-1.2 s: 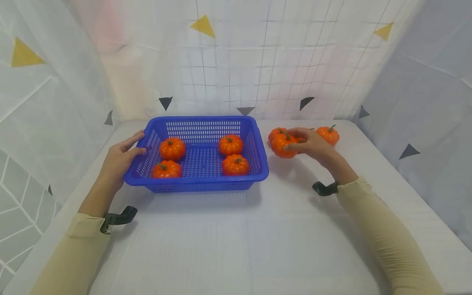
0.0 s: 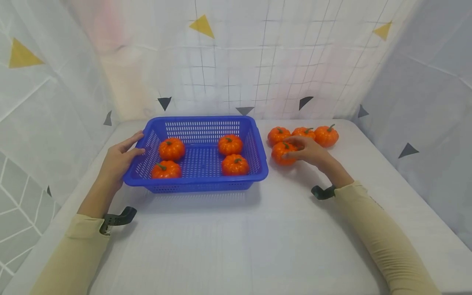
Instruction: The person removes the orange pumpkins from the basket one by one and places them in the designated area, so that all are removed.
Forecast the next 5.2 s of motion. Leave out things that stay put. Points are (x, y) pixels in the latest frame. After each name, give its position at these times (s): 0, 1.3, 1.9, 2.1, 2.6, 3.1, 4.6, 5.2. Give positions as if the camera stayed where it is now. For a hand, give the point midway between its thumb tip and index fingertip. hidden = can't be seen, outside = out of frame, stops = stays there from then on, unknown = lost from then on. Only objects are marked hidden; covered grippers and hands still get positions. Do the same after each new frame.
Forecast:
right hand: (289, 148) (289, 152) (291, 148) (292, 145) (289, 132) (275, 125) (227, 116) (210, 119)

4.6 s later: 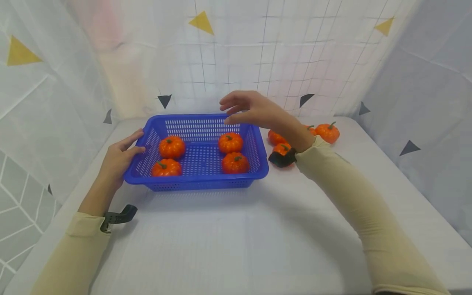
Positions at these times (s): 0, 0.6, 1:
right hand: (227, 114) (210, 117) unknown

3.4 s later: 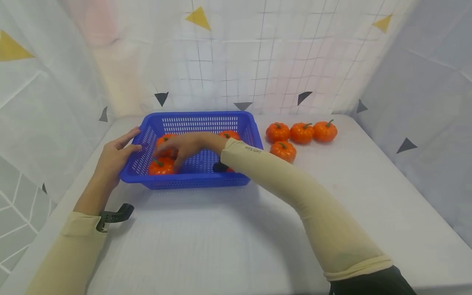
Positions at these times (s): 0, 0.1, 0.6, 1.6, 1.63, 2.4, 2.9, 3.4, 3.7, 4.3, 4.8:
orange pumpkin with long stem: (163, 168) (163, 168) (164, 168) (169, 167) (169, 167) (167, 159) (164, 157) (167, 155) (169, 152) (177, 144) (185, 134)
right hand: (166, 165) (166, 166) (167, 167) (171, 169) (171, 168) (166, 154) (165, 153) (167, 151) (169, 147) (178, 139) (186, 129)

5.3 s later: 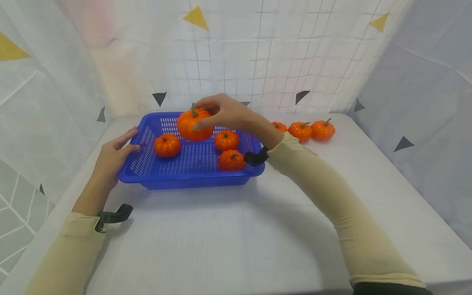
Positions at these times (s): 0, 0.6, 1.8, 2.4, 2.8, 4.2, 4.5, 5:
orange pumpkin with long stem: (195, 125) (212, 120) (241, 120) (255, 119) (265, 119) (295, 127) (298, 130) (303, 134)
right hand: (196, 119) (214, 114) (244, 113) (257, 115) (269, 114) (300, 122) (303, 124) (307, 129)

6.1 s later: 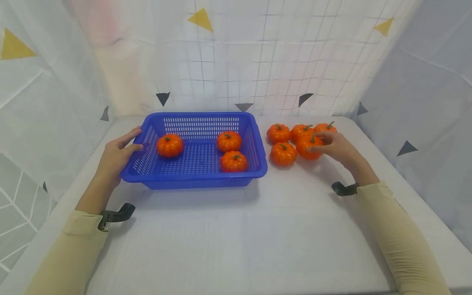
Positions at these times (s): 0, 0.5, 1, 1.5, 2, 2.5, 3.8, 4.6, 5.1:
right hand: (315, 141) (314, 147) (313, 147) (314, 147) (314, 145) (311, 133) (260, 120) (220, 116) (204, 115)

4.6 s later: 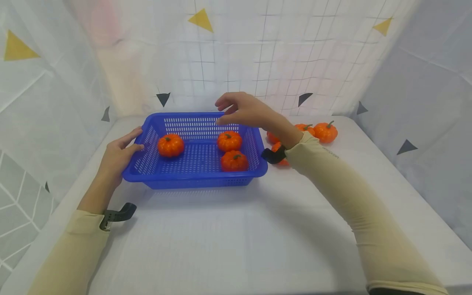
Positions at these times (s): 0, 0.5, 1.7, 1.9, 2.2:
right hand: (220, 116) (204, 115) (186, 133) (185, 136) unknown

